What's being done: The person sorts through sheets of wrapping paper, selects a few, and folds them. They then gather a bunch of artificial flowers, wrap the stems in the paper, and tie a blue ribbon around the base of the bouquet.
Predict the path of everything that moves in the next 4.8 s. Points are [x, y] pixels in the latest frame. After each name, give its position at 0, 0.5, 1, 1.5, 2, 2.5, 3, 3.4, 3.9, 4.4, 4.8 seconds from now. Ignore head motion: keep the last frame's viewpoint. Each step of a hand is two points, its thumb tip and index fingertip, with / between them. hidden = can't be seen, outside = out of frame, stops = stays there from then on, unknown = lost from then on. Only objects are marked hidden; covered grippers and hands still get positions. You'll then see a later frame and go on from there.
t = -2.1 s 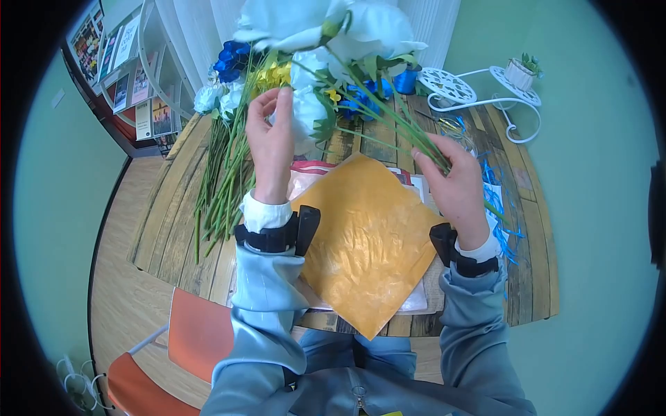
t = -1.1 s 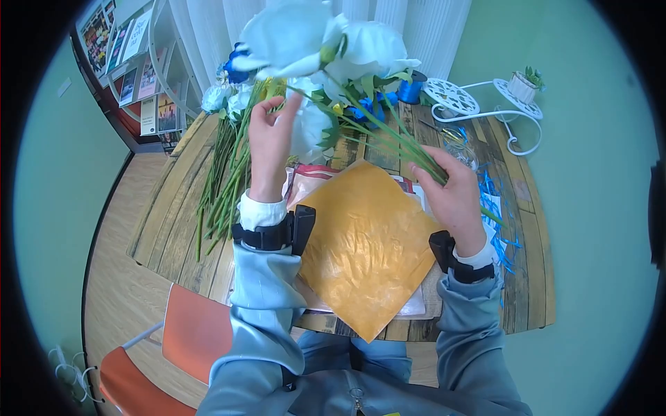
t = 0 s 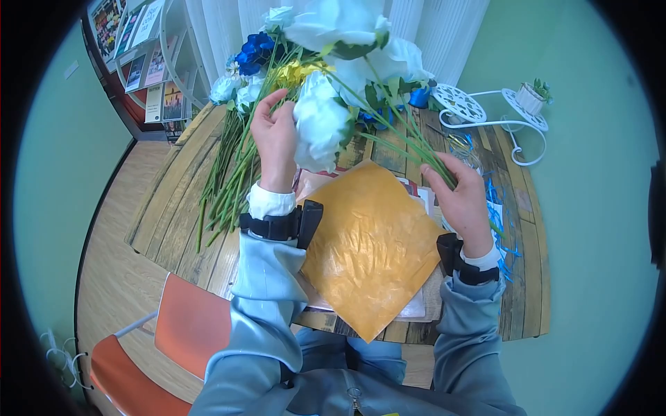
white rose bunch with small leaves: [369, 104] [373, 113] [375, 118] [378, 118] [364, 122] [372, 120] [441, 116] [464, 130] [474, 113] [443, 123] [416, 136]
orange wrapping paper sheet: [369, 245] [369, 245] [369, 245] [369, 245] [369, 245] [369, 245] [369, 245] [366, 243] [373, 245] [388, 257] [387, 260]
left hand: [293, 105]/[287, 93] [307, 125]/[299, 89] [294, 106]/[293, 93] [359, 118]/[344, 113] [342, 121]/[331, 120] [316, 102]/[311, 94] [390, 255]/[385, 238] [420, 300]/[403, 281] [427, 291]/[418, 282] [405, 305]/[398, 288] [368, 283]/[373, 241]
right hand: [427, 170]/[429, 159] [435, 168]/[435, 153] [436, 172]/[438, 147] [425, 184]/[433, 148] [419, 185]/[423, 155] [420, 180]/[423, 157] [466, 171]/[473, 154] [462, 173]/[464, 163] [469, 159]/[471, 147] [434, 161]/[437, 147] [406, 168]/[411, 159]

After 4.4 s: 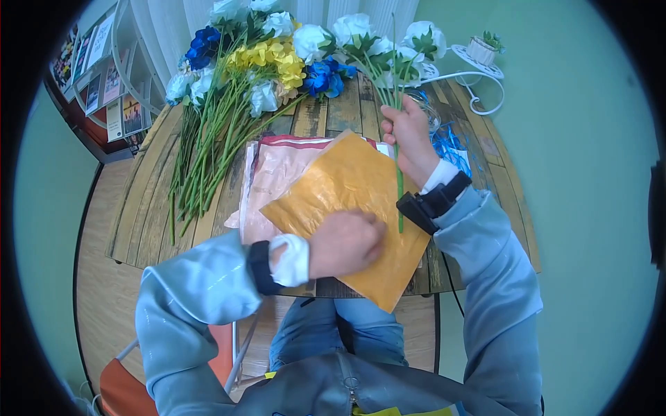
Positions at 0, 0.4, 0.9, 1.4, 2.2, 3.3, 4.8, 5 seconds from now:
white rose bunch with small leaves: [385, 71] [364, 91] [365, 101] [379, 88] [359, 102] stops
orange wrapping paper sheet: [356, 210] [358, 217] [363, 224] stops
white rose bunch with large leaves: [231, 47] [231, 47] [231, 47] [231, 47] [231, 47] [225, 42] [372, 54] [389, 60]
left hand: [381, 253]/[371, 237] [341, 240]/[338, 198] [340, 241]/[338, 200] [341, 241]/[338, 200] [330, 226]/[327, 197] [202, 96]/[196, 98] [355, 117]/[360, 129] [364, 125]/[369, 134]
right hand: [383, 108]/[385, 96] [359, 123]/[362, 114] [355, 136]/[356, 127] [363, 120]/[366, 110] [349, 133]/[371, 118] [300, 147]/[291, 144] [408, 89]/[414, 98] [439, 81]/[473, 65]

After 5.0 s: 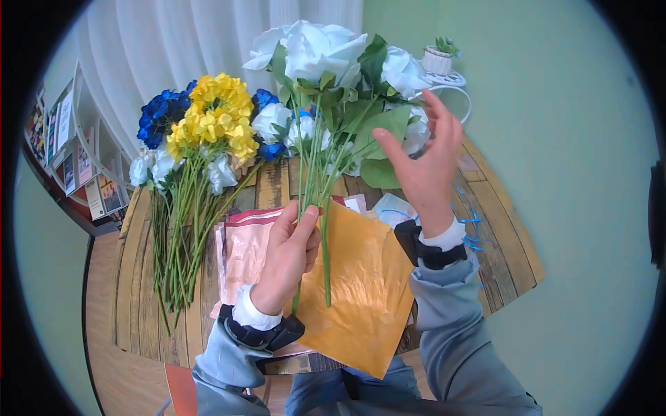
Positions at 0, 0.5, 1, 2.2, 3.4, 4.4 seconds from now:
white rose bunch with large leaves: [328, 120] [357, 134] [361, 138] [359, 136] [382, 147] [387, 150]
left hand: [313, 208]/[321, 215] [326, 218]/[335, 222] [328, 224]/[337, 231] [324, 222]/[333, 226] [339, 232]/[342, 236] [334, 233]/[334, 231]
right hand: [389, 131]/[425, 99] [416, 130]/[436, 100] [452, 115]/[445, 117] [431, 132]/[438, 110] [450, 115]/[441, 108] [438, 123]/[448, 96]

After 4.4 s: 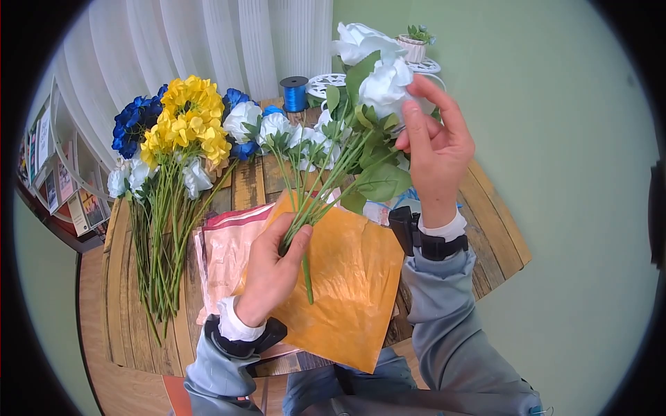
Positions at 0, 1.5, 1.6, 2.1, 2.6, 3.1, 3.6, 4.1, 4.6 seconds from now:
white rose bunch with large leaves: [356, 140] [342, 126] [344, 121] [338, 116] [345, 124] [333, 121] [340, 125] [346, 125] [354, 133]
left hand: [308, 229]/[308, 227] [288, 219]/[286, 205] [290, 218]/[287, 202] [293, 216]/[291, 199] [291, 217]/[288, 199] [282, 215]/[280, 195] [288, 220]/[283, 195] stops
right hand: [406, 109]/[416, 80] [384, 135]/[382, 108] [382, 135]/[382, 113] [405, 110]/[411, 111] [434, 111]/[445, 102] [381, 133]/[381, 115] [388, 137]/[394, 129] [440, 114]/[484, 81] [417, 113]/[457, 71]

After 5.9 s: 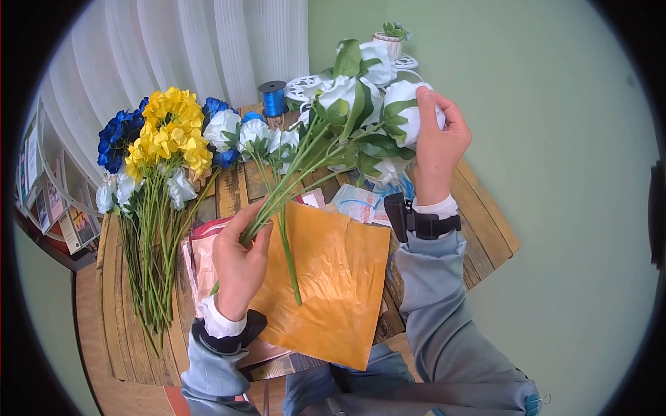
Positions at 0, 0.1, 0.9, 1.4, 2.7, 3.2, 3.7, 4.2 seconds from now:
white rose bunch with large leaves: [333, 140] [333, 141] [328, 141] [299, 118] [304, 139] stops
left hand: [266, 228]/[264, 206] [265, 225]/[264, 203] [267, 228]/[263, 208] [252, 212]/[247, 193] [274, 222]/[280, 224] stops
right hand: [422, 93]/[423, 92] [432, 91]/[428, 87] [402, 97]/[423, 74] [409, 98]/[403, 98] [351, 144]/[347, 100] [368, 112]/[370, 93] [330, 140]/[357, 82] [371, 107]/[382, 83]

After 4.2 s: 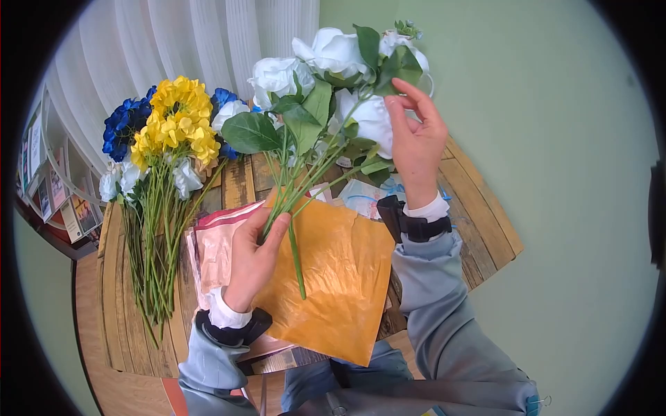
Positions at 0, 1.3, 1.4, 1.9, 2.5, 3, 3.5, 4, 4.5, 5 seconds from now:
white rose bunch with large leaves: [319, 133] [310, 126] [303, 124] [305, 124] [315, 133] [306, 133] [333, 153] [336, 154] [329, 152] [331, 156]
left hand: [286, 218]/[289, 217] [280, 214]/[284, 212] [280, 214]/[283, 210] [280, 213]/[280, 211] [284, 216]/[288, 217] [281, 214]/[283, 207] [294, 226]/[293, 219] [296, 227]/[295, 221] [293, 225]/[294, 222] [286, 222]/[282, 213]
right hand: [385, 102]/[397, 80] [350, 132]/[387, 76] [351, 130]/[381, 79] [348, 126]/[378, 99] [396, 100]/[402, 90] [337, 128]/[356, 88] [374, 107]/[428, 64] [430, 92]/[435, 85] [404, 108]/[412, 78] [325, 149]/[361, 67]

